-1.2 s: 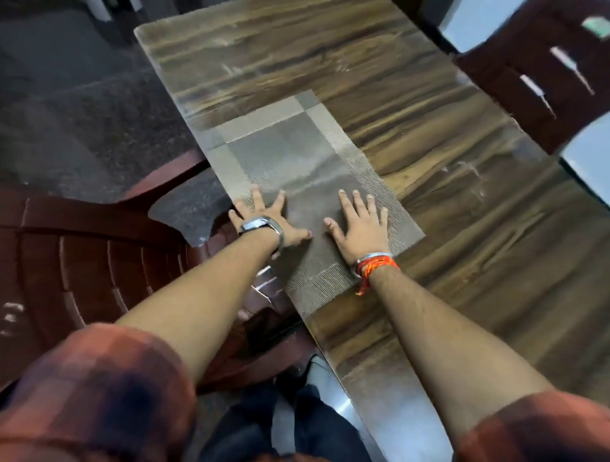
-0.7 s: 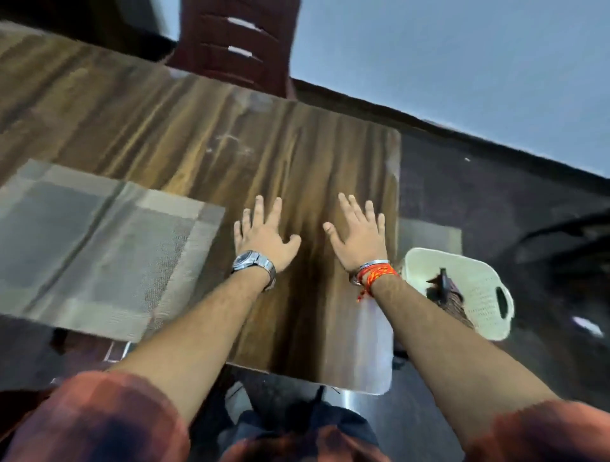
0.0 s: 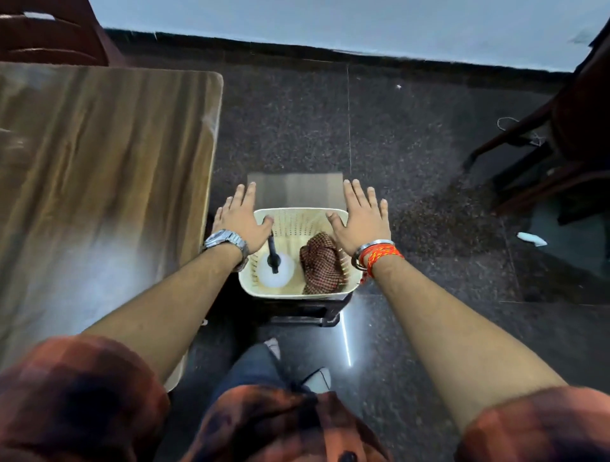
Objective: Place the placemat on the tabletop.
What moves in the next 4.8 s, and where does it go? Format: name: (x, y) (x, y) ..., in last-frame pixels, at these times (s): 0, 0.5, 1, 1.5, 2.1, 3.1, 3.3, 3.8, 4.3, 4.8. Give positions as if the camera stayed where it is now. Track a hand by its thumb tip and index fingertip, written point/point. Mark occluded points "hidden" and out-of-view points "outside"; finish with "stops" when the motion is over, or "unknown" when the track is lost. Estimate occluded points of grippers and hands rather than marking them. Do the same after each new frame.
grey woven placemat: (295, 191) (295, 191) (295, 199) (297, 194) (332, 69) (164, 32) (145, 52) (37, 86) (9, 110) outside
left hand: (268, 216)/(249, 183) (271, 184)/(255, 165) (267, 193)/(242, 190) (264, 171)/(252, 171) (288, 60)/(291, 64) (77, 14)/(64, 25) (62, 46)/(48, 54) (8, 124)/outside (8, 102)/outside outside
right hand: (331, 209)/(349, 180) (338, 185)/(346, 166) (321, 196)/(324, 187) (328, 170)/(335, 160) (353, 35)/(343, 14) outside outside (45, 46)/(16, 31) (40, 103)/(4, 98) (7, 103)/outside

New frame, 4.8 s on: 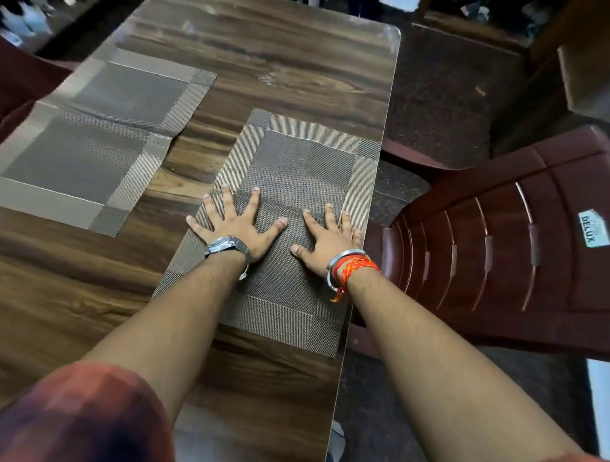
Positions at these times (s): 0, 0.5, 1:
grey woven placemat: (284, 217) (290, 202) (292, 194)
left hand: (288, 218)/(256, 188) (296, 201)/(264, 173) (300, 195)/(267, 167)
right hand: (292, 246)/(306, 208) (300, 228)/(313, 192) (302, 221)/(315, 186)

